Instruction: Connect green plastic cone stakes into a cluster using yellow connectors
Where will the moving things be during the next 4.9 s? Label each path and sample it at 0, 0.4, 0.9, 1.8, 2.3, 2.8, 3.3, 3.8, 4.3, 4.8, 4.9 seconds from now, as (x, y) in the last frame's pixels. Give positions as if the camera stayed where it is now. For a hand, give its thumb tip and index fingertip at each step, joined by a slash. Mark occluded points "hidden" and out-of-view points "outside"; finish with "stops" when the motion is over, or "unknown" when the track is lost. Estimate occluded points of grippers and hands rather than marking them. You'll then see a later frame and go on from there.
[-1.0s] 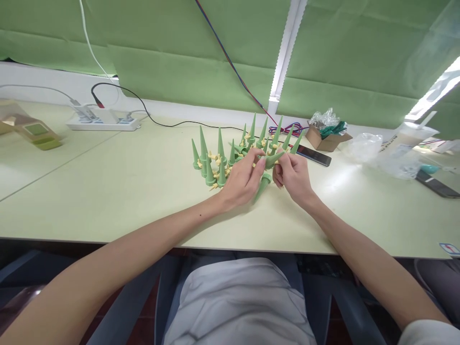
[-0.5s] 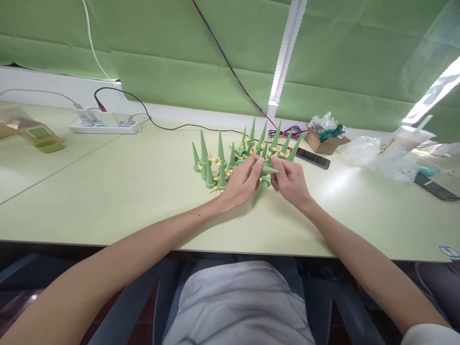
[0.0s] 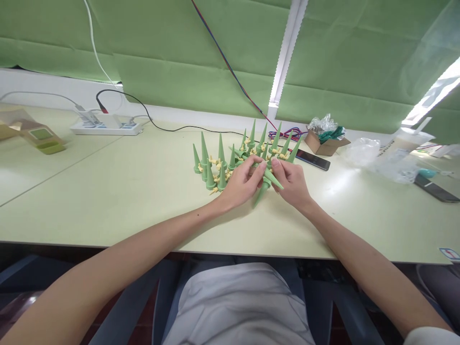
green plastic cone stake: (272, 177) (274, 180) (275, 180) (274, 185) (273, 185) (274, 186) (274, 186) (273, 187) (271, 189) stops
left hand: (269, 164)/(267, 170) (271, 165)/(267, 168) (271, 167)/(269, 171) (272, 170)/(272, 172) (272, 171)/(272, 172) (272, 171)/(271, 170) (273, 171)/(272, 172) (271, 172)/(270, 174) (266, 175)/(265, 181) (265, 178)/(264, 187) (266, 178)/(264, 188)
right hand: (273, 159)/(278, 183) (272, 159)/(278, 181) (270, 160)/(276, 182) (268, 162)/(277, 181) (268, 162)/(279, 180) (269, 162)/(280, 179) (268, 162)/(282, 180) (266, 163)/(281, 180) (262, 167)/(279, 182) (261, 171)/(273, 185) (261, 172)/(273, 187)

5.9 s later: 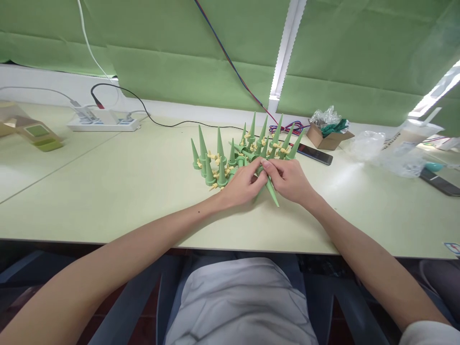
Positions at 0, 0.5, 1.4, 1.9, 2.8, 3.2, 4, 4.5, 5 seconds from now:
left hand: (268, 171)/(267, 176) (268, 170)/(266, 176) (265, 174)/(264, 181) (266, 175)/(263, 182) (266, 178)/(264, 187) (267, 180)/(263, 189) (267, 181)/(265, 187) (267, 165)/(270, 172) (269, 166)/(272, 163)
right hand: (262, 161)/(278, 178) (262, 162)/(277, 179) (260, 165)/(276, 180) (261, 166)/(275, 180) (262, 170)/(275, 184) (262, 172)/(277, 185) (259, 170)/(279, 184) (263, 159)/(276, 176) (267, 155)/(280, 176)

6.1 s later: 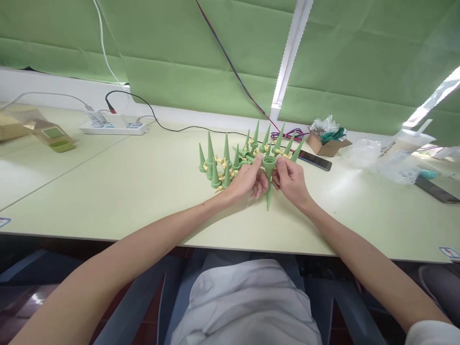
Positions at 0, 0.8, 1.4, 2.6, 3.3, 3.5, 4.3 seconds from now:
left hand: (265, 151)/(266, 188) (278, 168)/(269, 181) (272, 176)/(272, 174) (283, 180)/(266, 177) (279, 176)/(270, 187) (269, 167)/(274, 179) (270, 159)/(279, 189)

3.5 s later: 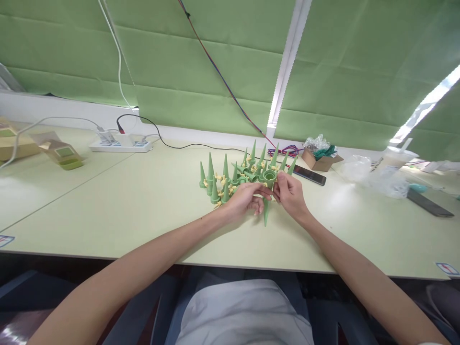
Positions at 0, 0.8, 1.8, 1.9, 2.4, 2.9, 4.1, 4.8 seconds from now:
green plastic cone stake: (270, 179) (268, 184) (266, 186) (266, 187) (265, 183) (265, 182) (260, 180) (257, 181)
left hand: (267, 184)/(271, 195) (267, 176)/(277, 204) (263, 178)/(268, 205) (263, 179)/(268, 205) (268, 181)/(266, 185) (272, 185)/(268, 183) (272, 181)/(267, 186) (268, 180)/(259, 192)
right hand: (279, 173)/(281, 191) (274, 176)/(278, 194) (272, 177)/(275, 193) (272, 178)/(276, 193) (272, 178)/(275, 196) (271, 177)/(278, 198) (271, 177)/(275, 201) (261, 184)/(270, 203)

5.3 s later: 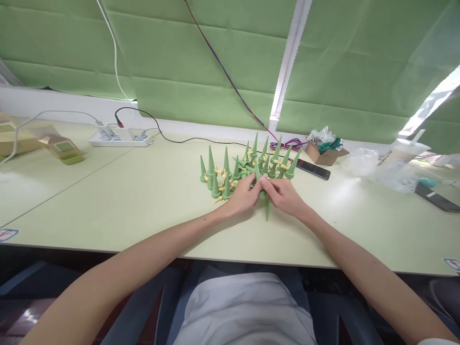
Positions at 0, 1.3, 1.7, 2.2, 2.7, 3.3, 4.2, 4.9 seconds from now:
left hand: (272, 175)/(261, 187) (273, 175)/(259, 188) (273, 176)/(260, 188) (274, 178)/(262, 188) (272, 179)/(263, 190) (270, 180)/(260, 190) (268, 180)/(260, 192) (265, 184)/(259, 193)
right hand: (261, 180)/(274, 195) (260, 180)/(273, 199) (260, 180)/(273, 200) (260, 181)/(273, 201) (258, 183)/(272, 201) (257, 182)/(272, 201) (257, 183)/(273, 203) (257, 186)/(274, 209)

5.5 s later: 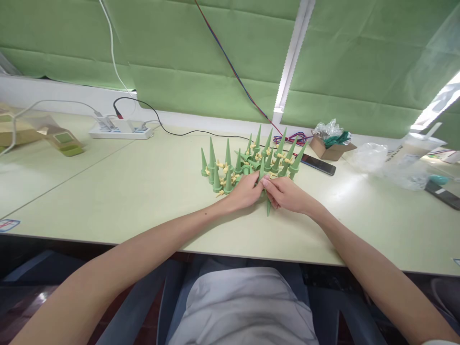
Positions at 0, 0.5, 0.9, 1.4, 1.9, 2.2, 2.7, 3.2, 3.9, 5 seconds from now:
left hand: (268, 179)/(261, 188) (269, 174)/(258, 184) (273, 170)/(257, 183) (267, 165)/(262, 183) (272, 170)/(264, 182) (271, 174)/(269, 181) (271, 173)/(268, 181) (272, 173)/(267, 182) (271, 173)/(266, 182) (268, 176)/(264, 186)
right hand: (259, 180)/(275, 204) (260, 177)/(275, 200) (262, 174)/(276, 199) (266, 170)/(276, 195) (268, 169)/(279, 187) (268, 167)/(278, 189) (266, 169)/(276, 190) (265, 170)/(275, 191) stops

